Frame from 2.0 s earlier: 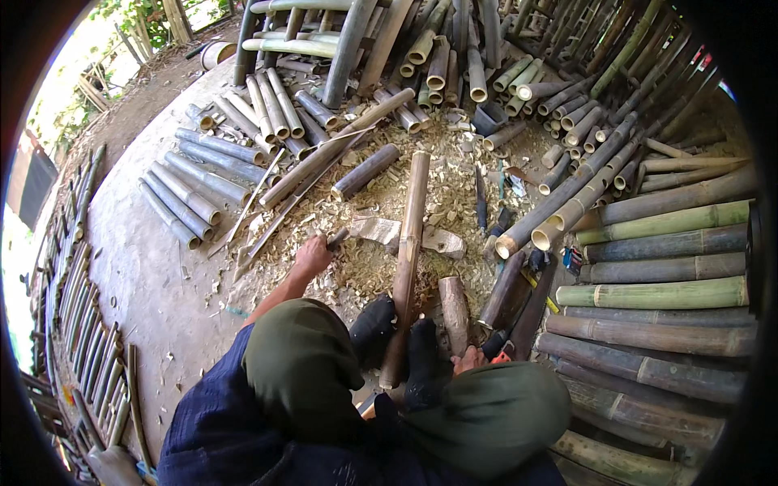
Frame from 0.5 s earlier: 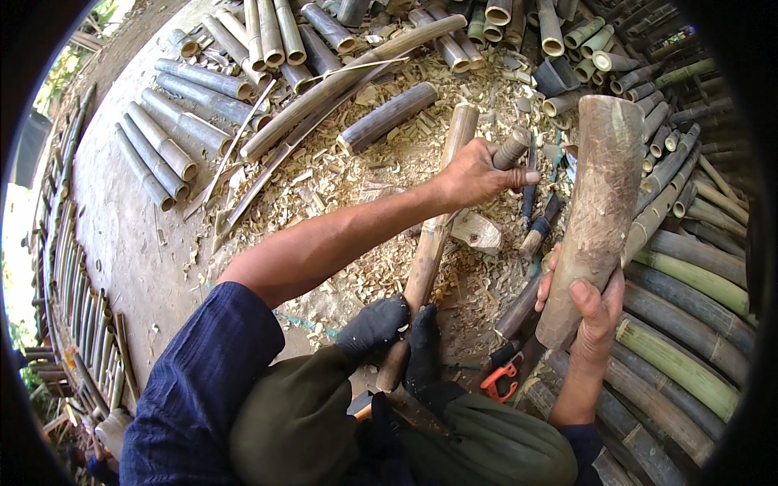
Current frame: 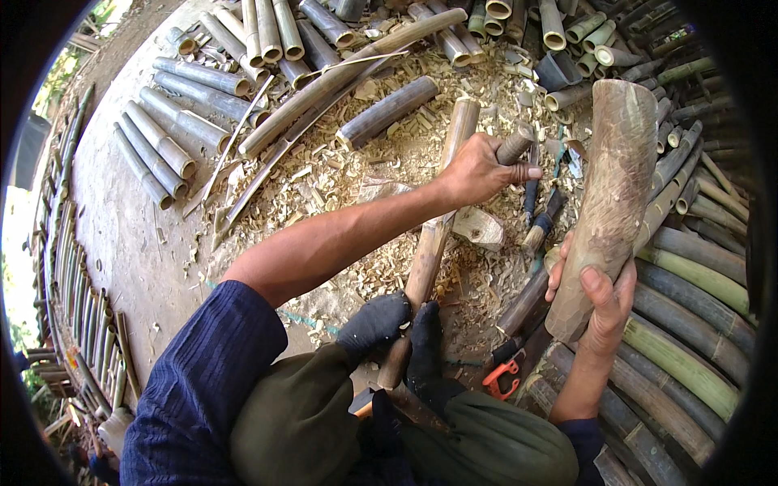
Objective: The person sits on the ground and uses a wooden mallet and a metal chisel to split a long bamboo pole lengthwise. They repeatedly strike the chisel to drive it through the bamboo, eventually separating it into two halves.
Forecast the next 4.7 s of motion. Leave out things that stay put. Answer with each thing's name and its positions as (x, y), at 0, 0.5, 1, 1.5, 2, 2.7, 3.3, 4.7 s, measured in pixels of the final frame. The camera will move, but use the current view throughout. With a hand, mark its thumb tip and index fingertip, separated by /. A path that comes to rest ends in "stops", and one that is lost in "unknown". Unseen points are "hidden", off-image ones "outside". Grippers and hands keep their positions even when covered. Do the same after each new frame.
wooden log mallet: (608, 207) (623, 209) (708, 211) (642, 82) (593, 81) (693, 82) (510, 119) (605, 196)
metal chisel with wooden handle: (492, 168) (493, 166) (477, 158) (459, 154) (470, 159) (471, 160) (462, 160) (491, 98)
left hand: (540, 177)/(511, 182) (540, 176)/(512, 182) (521, 161)/(503, 167) (498, 146)/(476, 160) (514, 159)/(493, 169) (517, 159)/(490, 171) (503, 160)/(485, 171) (537, 93)/(522, 103)
right hand: (594, 266)/(581, 229) (610, 263)/(591, 228) (704, 231)/(693, 203) (650, 112)/(641, 59) (603, 139)/(605, 90) (654, 91)/(651, 66) (559, 186)/(567, 123) (601, 236)/(592, 221)

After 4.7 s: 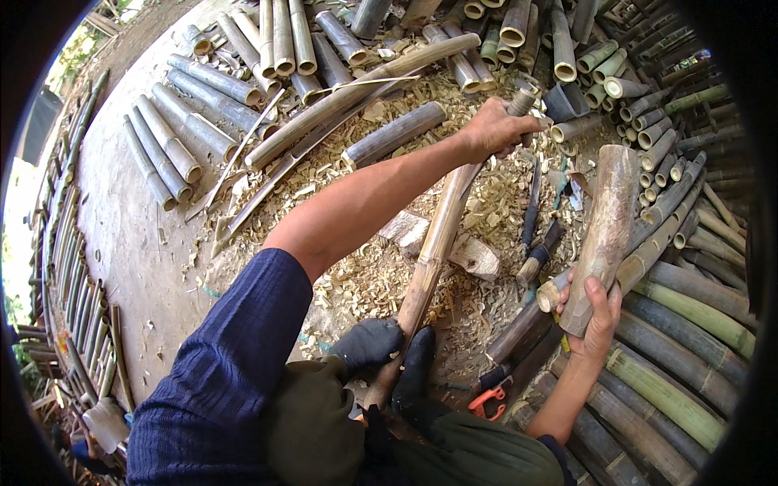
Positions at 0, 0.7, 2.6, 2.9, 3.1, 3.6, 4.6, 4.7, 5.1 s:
wooden log mallet: (602, 237) (541, 104) (682, 276) (580, 207) (707, 217) (709, 221) (635, 261) (633, 261) (630, 253)
metal chisel with wooden handle: (498, 131) (489, 131) (502, 230) (501, 226) (505, 225) (501, 229) (518, 178) stops
left hand: (544, 129)/(528, 138) (523, 129)/(512, 136) (530, 252)/(514, 244) (524, 243)/(520, 239) (524, 239)/(515, 237) (531, 246)/(514, 243) (558, 192)/(540, 195) (559, 194)/(541, 197) (555, 202)/(536, 200)
right hand: (594, 277)/(587, 261) (563, 175)/(586, 133) (666, 298)/(656, 268) (582, 252)/(612, 217) (673, 239)/(675, 220) (670, 255)/(677, 233) (614, 294)/(615, 277) stops

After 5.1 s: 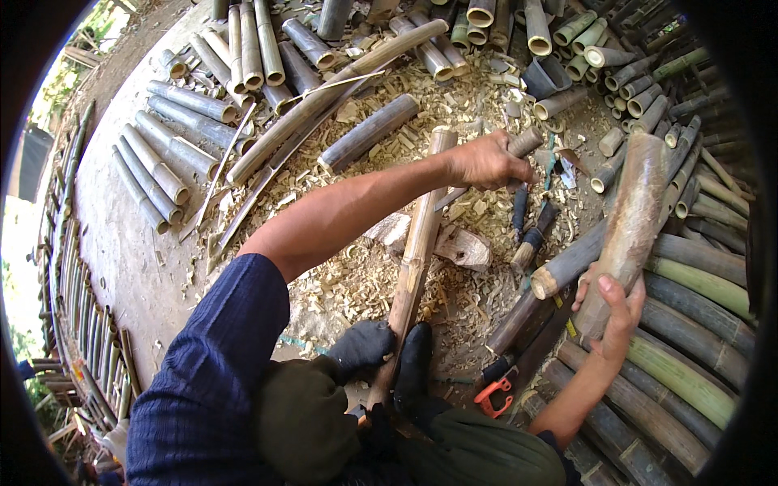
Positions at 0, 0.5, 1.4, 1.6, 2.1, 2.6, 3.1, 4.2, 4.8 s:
wooden log mallet: (626, 231) (581, 145) (618, 203) (609, 198) (597, 174) (602, 198) (523, 172) (498, 183) (498, 183)
metal chisel with wooden handle: (492, 164) (482, 162) (497, 183) (512, 183) (489, 166) (508, 179) (388, 143) (304, 225) (304, 225)
long tan bamboo pole with slot: (413, 264) (413, 264) (413, 264) (413, 264) (413, 264) (413, 264) (413, 264) (414, 268) (403, 292)
thin bamboo strip: hidden hidden hidden hidden hidden hidden hidden (444, 162) (440, 326)
left hand: (539, 183)/(520, 183) (518, 177)/(517, 173) (511, 184)/(503, 181) (530, 192)/(518, 189) (528, 178)/(508, 181) (516, 184)/(512, 181) (420, 139)/(409, 134) (444, 182)/(434, 195) (430, 308)/(448, 291)
right hand: (611, 275)/(614, 253) (574, 203)/(598, 166) (598, 236)/(606, 219) (600, 232)/(608, 211) (588, 232)/(603, 198) (586, 247)/(599, 220) (521, 190)/(540, 187) (447, 132)/(452, 137) (416, 343)/(430, 305)

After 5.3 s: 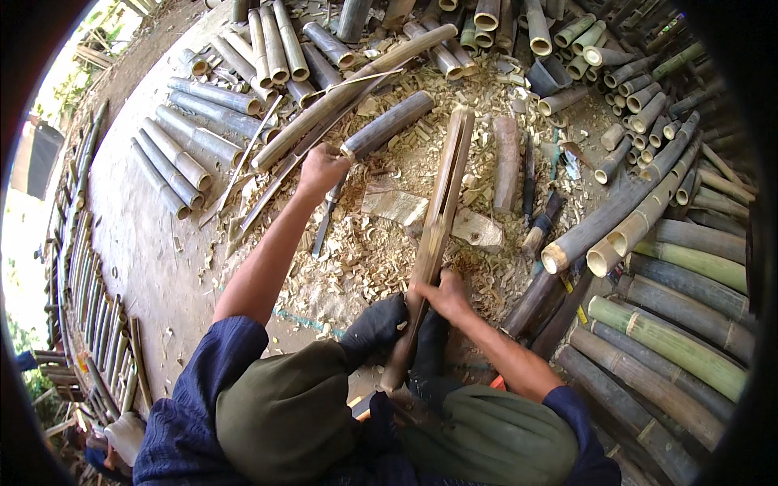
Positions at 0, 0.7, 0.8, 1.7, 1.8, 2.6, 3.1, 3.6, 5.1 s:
wooden log mallet: (506, 164) (504, 157) (506, 157) (577, 169) (576, 169) (589, 167) (613, 136) (538, 148) (613, 214)
metal chisel with wooden handle: (328, 209) (401, 145) (413, 148) (492, 169) (493, 176) (492, 191) (491, 194) (483, 199) (486, 231)
left hand: (353, 158)/(342, 153) (436, 112)/(426, 105) (453, 119)/(442, 110) (544, 170)/(536, 177) (544, 178)/(534, 186) (540, 195)/(526, 200) (528, 201)/(520, 206) (521, 206)/(513, 206) (532, 240)/(516, 244)
right hand: (416, 284)/(432, 277) (492, 182)/(519, 168) (499, 182)/(523, 170) (585, 200)/(569, 194) (583, 202)/(568, 195) (598, 208)/(580, 195) (600, 197)/(611, 169) (559, 210)/(579, 168) (611, 264)/(613, 237)

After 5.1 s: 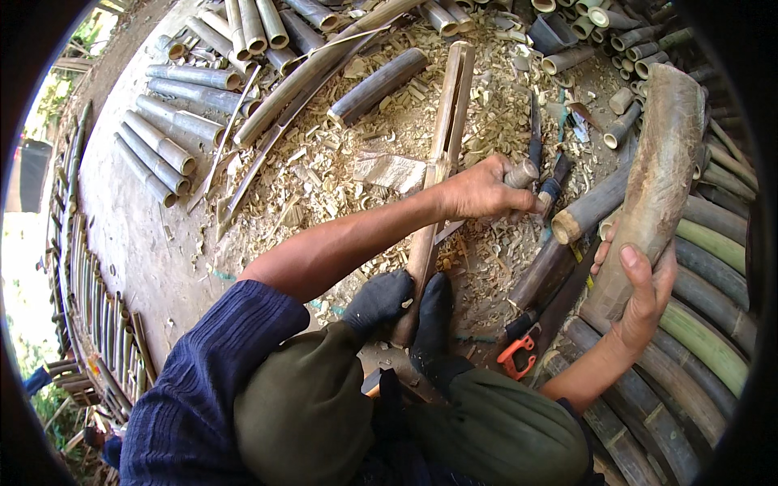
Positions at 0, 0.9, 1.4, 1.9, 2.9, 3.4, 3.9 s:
wooden log mallet: (650, 194) (676, 187) (714, 164) (691, 122) (617, 184) (608, 185) (591, 13)
metal chisel with wooden handle: (490, 198) (482, 190) (477, 195) (479, 192) (362, 165) (374, 150) (408, 142)
left hand: (542, 209)/(524, 212) (529, 199)/(515, 205) (516, 204)/(508, 202) (511, 210)/(505, 206) (343, 124)/(359, 138) (362, 107)/(376, 125) (434, 111)/(429, 126)
right hand: (634, 245)/(634, 211) (656, 251)/(647, 210) (646, 189)/(653, 159) (671, 155)/(668, 126) (599, 245)/(612, 196) (589, 245)/(605, 194) (548, 79)/(565, 29)

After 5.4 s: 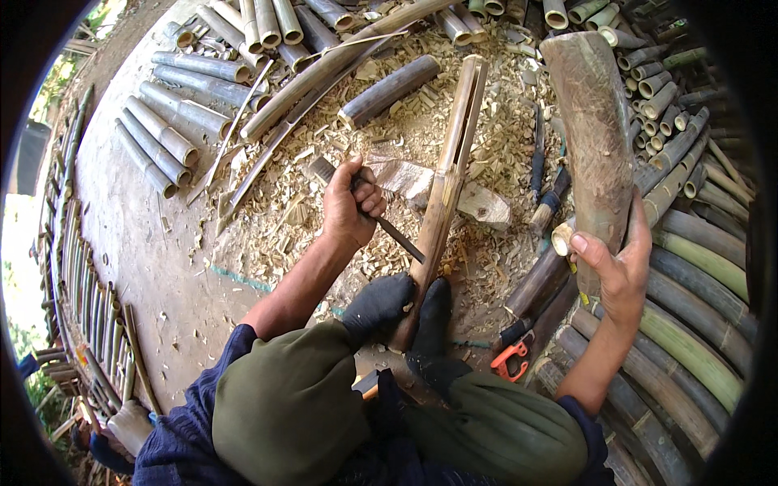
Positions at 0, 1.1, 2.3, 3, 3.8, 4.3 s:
wooden log mallet: (598, 158) (477, 106) (526, 154) (443, 206) (466, 208) (505, 265)
metal chisel with wooden handle: (365, 207) (438, 217) (371, 245) (422, 262) (429, 260) (383, 247)
left hand: (356, 156)/(366, 175) (471, 192)/(460, 207) (372, 204)/(381, 224) (460, 238)/(455, 245) (464, 244)/(452, 259) (383, 207)/(386, 228)
right hand: (582, 233)/(606, 169) (523, 184)/(529, 98) (538, 264)/(552, 163) (505, 272)/(503, 184) (504, 279)/(521, 208) (486, 303)/(514, 283)

